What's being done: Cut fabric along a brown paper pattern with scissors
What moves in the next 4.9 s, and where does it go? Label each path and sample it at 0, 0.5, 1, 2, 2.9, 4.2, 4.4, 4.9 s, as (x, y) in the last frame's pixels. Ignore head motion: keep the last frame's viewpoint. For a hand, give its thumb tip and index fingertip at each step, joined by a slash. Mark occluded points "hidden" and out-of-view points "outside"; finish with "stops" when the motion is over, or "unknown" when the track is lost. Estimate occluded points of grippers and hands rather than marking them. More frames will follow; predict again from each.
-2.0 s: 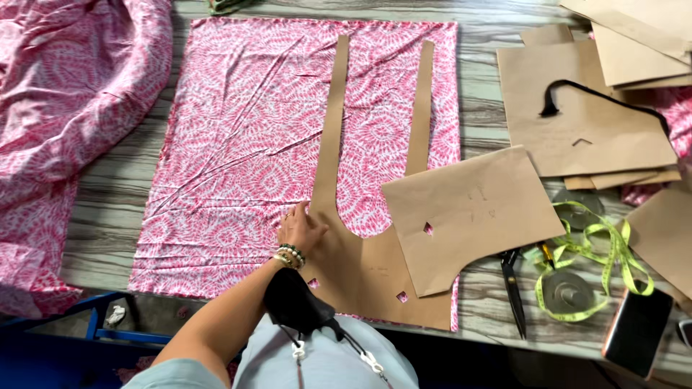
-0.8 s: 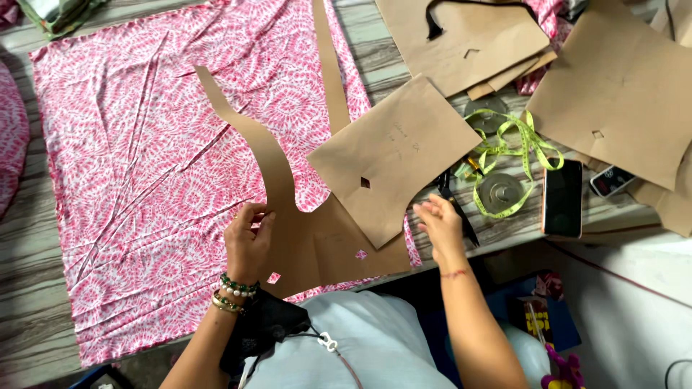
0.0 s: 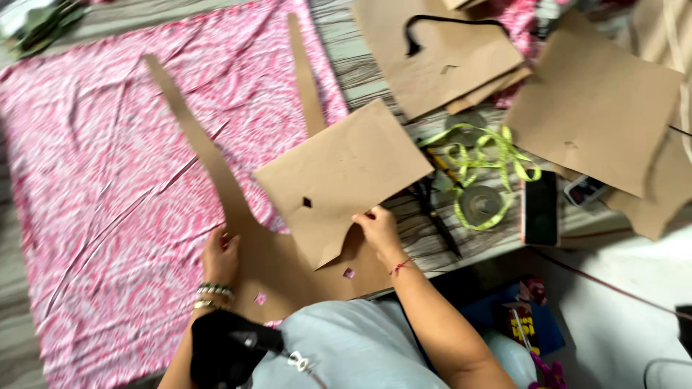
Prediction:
brown paper pattern with two long straps: (292, 268) (292, 267) (391, 176) outside stops
small brown paper pattern with curved cutout: (341, 175) (332, 169) (494, 68) (533, 144) (533, 144) hidden hidden hidden
left hand: (238, 239)/(226, 225) (235, 240)/(228, 230) (305, 207)/(297, 180) (267, 276)/(247, 253) (188, 171)/(174, 154) (163, 68)/(151, 55) (163, 62)/(149, 50) (168, 53)/(153, 38)
right hand: (355, 218)/(361, 216) (341, 205)/(353, 208) (479, 143)/(494, 150) (290, 243)/(297, 210) (224, 107)/(217, 79) (219, 34)/(225, 12) (213, 28)/(222, 2) (222, 25)/(230, 2)

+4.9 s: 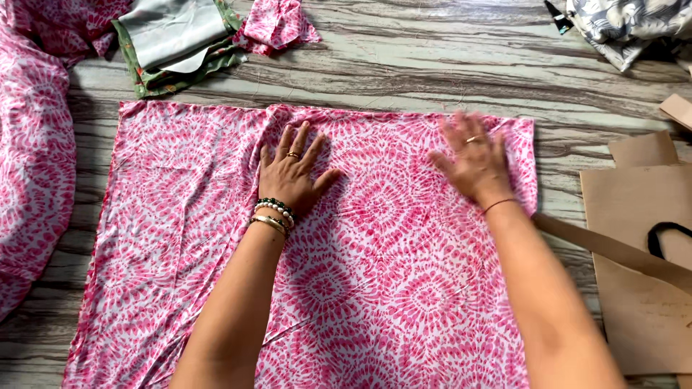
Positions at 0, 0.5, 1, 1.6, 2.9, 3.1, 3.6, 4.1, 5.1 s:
left hand: (341, 169)/(323, 133) (340, 171)/(323, 135) (335, 171)/(322, 137) (242, 147)/(222, 118) (227, 150)/(196, 111) (219, 193)/(196, 157) (195, 186)/(156, 157) (164, 268)/(138, 235) outside/(141, 363)
right hand: (426, 156)/(440, 121) (355, 244)/(361, 195) (384, 184)/(402, 139) (405, 169)/(426, 130) (448, 152)/(479, 110) (382, 239)/(386, 189) (454, 198)/(471, 162) (429, 275)/(448, 228) outside/(180, 373)

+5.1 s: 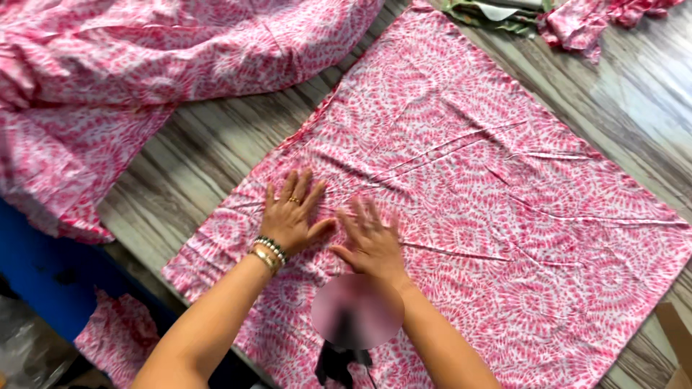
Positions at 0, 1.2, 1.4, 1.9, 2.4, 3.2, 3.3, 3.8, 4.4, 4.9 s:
left hand: (332, 222)/(323, 182) (420, 122)/(410, 99) (465, 120)/(464, 91) (500, 129)/(500, 94) (463, 64)/(451, 34) (420, 170)/(429, 133) (417, 177)/(427, 139) (299, 227)/(284, 190) (300, 322)/(292, 282) (252, 296)/(240, 266)
right hand: (333, 249)/(348, 208) (492, 140)/(516, 117) (458, 172)/(469, 138) (546, 186)/(570, 158) (646, 190)/(669, 180) (548, 258)/(584, 233) (560, 263)/(591, 245) (489, 341)/(525, 324) outside/(437, 368) outside

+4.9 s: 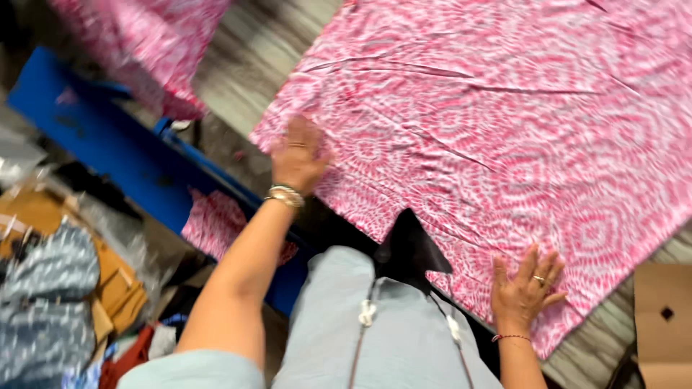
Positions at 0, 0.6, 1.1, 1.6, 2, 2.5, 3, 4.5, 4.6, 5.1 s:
folded rectangle of pink patterned fabric: (503, 81) (503, 81) (503, 81) (503, 81) (503, 81) (470, 131) (466, 138) (461, 134) stops
left hand: (329, 153)/(315, 124) (277, 117)/(260, 119) (264, 123)/(256, 124) (269, 127)/(260, 127) (268, 123)/(260, 120) (267, 129)/(261, 123) (266, 128)/(259, 119) (264, 122)/(258, 116) stops
right hand: (496, 262)/(536, 246) (532, 328)/(542, 341) (533, 344)/(545, 354) (415, 263)/(419, 254) (412, 263)/(415, 259) (410, 267)/(414, 261) (407, 261)/(412, 257) (365, 228)/(366, 226) (382, 236)/(383, 235) (430, 275)/(430, 273)

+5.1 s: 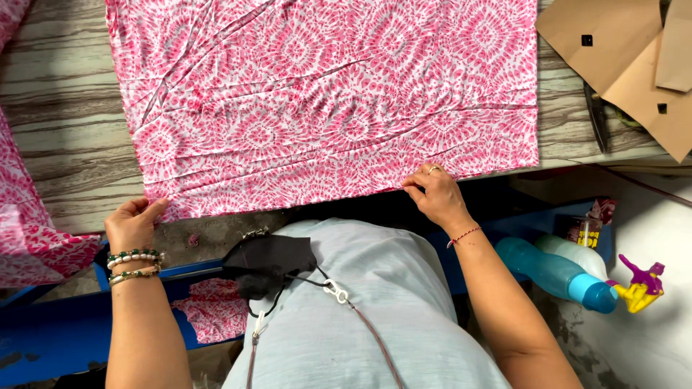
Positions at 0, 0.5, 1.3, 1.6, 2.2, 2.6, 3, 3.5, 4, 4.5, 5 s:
folded rectangle of pink patterned fabric: (324, 59) (320, 53) (318, 47) (319, 47) (313, 39) (328, 26) (346, 7) stops
left hand: (165, 200)/(155, 204) (165, 199)/(152, 202) (165, 198)/(152, 201) (166, 198)/(153, 201) (165, 196)/(152, 200) (162, 191)/(145, 187) (277, 130)/(260, 98) (280, 105)/(260, 71) (200, 50)/(173, 33) (202, 129)/(170, 100) (204, 143)/(179, 115)
right hand: (407, 187)/(405, 185) (410, 187)/(409, 186) (474, 174)/(468, 171) (481, 176)/(477, 174) (523, 160)/(535, 161) (534, 148)/(549, 137) (391, 122)/(416, 87) (406, 74)/(438, 38) (430, 24)/outside (413, 87)/(447, 45) (406, 107)/(442, 69)

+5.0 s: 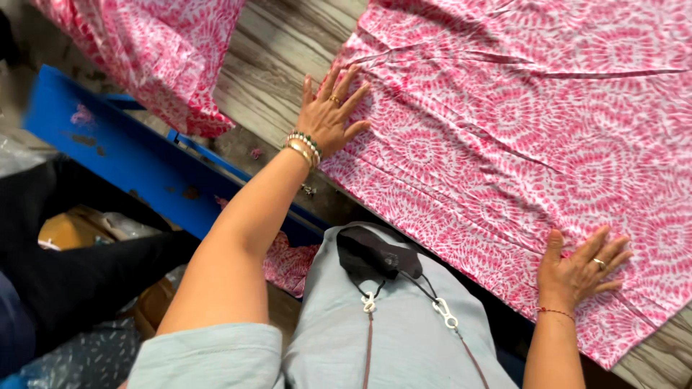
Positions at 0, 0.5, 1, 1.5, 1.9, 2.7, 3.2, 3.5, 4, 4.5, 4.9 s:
folded rectangle of pink patterned fabric: (551, 108) (551, 108) (551, 108) (551, 108) (551, 108) (551, 108) (551, 108) (551, 108) (567, 100) stops
left hand: (373, 123)/(372, 84) (403, 174)/(405, 135) (412, 166)/(412, 127) (473, 186)/(488, 147) (462, 150)/(461, 111) (415, 82)/(393, 51) (447, 48)/(430, 16) outside outside outside outside
right hand: (555, 233)/(610, 228) (520, 244)/(574, 234) (535, 242)/(587, 237) (514, 204)/(568, 192) (507, 208)/(556, 193) (512, 208)/(559, 194) (514, 212)/(563, 195) (515, 213)/(565, 195) stops

